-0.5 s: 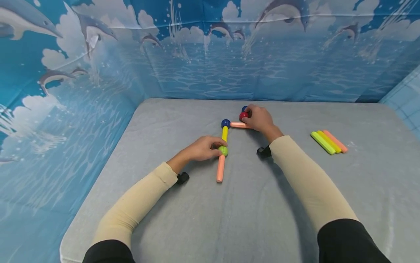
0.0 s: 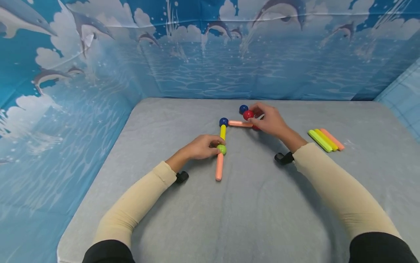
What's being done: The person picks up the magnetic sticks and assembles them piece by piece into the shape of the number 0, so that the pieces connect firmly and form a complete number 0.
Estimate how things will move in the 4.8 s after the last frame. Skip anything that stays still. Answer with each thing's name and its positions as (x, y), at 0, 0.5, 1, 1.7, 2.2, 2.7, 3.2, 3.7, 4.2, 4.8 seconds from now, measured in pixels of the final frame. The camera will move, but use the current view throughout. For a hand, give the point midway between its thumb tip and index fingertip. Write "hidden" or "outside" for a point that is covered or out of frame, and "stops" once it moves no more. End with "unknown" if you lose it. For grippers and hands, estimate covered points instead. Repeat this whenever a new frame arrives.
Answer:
red magnetic ball: (248, 115) (252, 135) (253, 130) (243, 163) (231, 179) (224, 181) stops
left hand: (230, 148) (231, 146) (230, 145) (230, 143) (230, 143) (231, 143) (231, 144) (231, 143) (223, 152) (227, 181)
right hand: (255, 116) (257, 132) (258, 130) (247, 165) (236, 181) (230, 184) (228, 184) (227, 183) (273, 148) (328, 141)

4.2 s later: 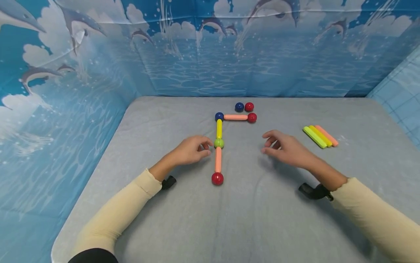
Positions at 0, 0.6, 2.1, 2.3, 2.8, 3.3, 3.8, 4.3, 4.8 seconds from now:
lime green magnetic stick: (315, 137) (313, 136) (305, 140) (298, 140) (267, 159) (249, 177) (244, 178) (241, 178) (241, 179)
left hand: (219, 150) (224, 178) (225, 180) (224, 180) (223, 179) (224, 179) (225, 179) (227, 179) (229, 179)
right hand: (269, 145) (323, 137) (310, 138) (302, 141) (271, 162) (253, 179) (247, 180) stops

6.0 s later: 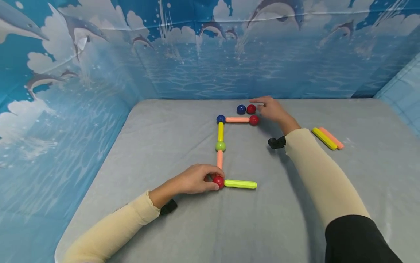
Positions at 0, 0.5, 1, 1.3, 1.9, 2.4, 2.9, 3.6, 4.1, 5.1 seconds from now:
red magnetic ball: (251, 110) (260, 111) (265, 113) (270, 117) (273, 159) (267, 179) (263, 187) stops
left hand: (228, 184) (227, 185) (227, 184) (227, 185) (227, 184) (227, 185) (228, 186) (227, 187) (227, 184) (227, 147)
right hand: (261, 104) (268, 109) (270, 113) (275, 116) (278, 161) (271, 180) (266, 188) (264, 191) (264, 190) (332, 141)

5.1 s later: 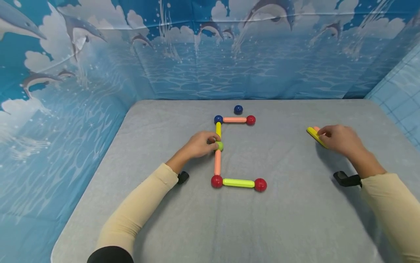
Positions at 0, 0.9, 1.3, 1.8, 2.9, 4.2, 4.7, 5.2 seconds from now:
yellow magnetic stick: (318, 137) (313, 140) (310, 142) (292, 145) (260, 161) (259, 165) stops
left hand: (226, 144) (226, 145) (227, 145) (227, 145) (227, 145) (242, 112) (242, 113) (242, 110)
right hand: (327, 136) (319, 137) (315, 138) (293, 138) (264, 153) (263, 159) stops

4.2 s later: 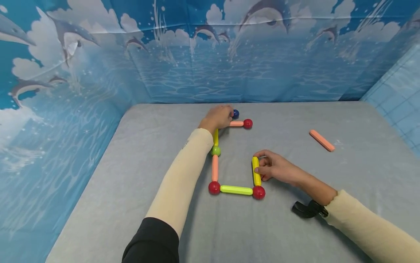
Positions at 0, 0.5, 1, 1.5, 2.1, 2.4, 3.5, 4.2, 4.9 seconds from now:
blue magnetic ball: (235, 114) (232, 117) (230, 114) (239, 124) (246, 143) (248, 146) (254, 151) stops
left hand: (239, 115) (239, 117) (239, 113) (248, 125) (253, 144) (255, 147) (261, 152) (237, 138) (226, 150)

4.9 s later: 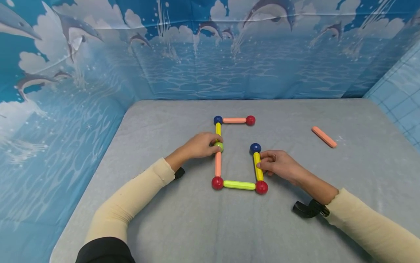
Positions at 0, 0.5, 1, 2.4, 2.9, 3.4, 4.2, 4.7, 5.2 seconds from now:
salmon pink magnetic stick: (324, 137) (324, 137) (324, 137) (323, 137) (322, 138) (310, 135) (277, 129) (263, 127) (255, 131)
right hand: (263, 161) (263, 162) (264, 162) (325, 128) (330, 137) (314, 130) (281, 123) (268, 121) (260, 126)

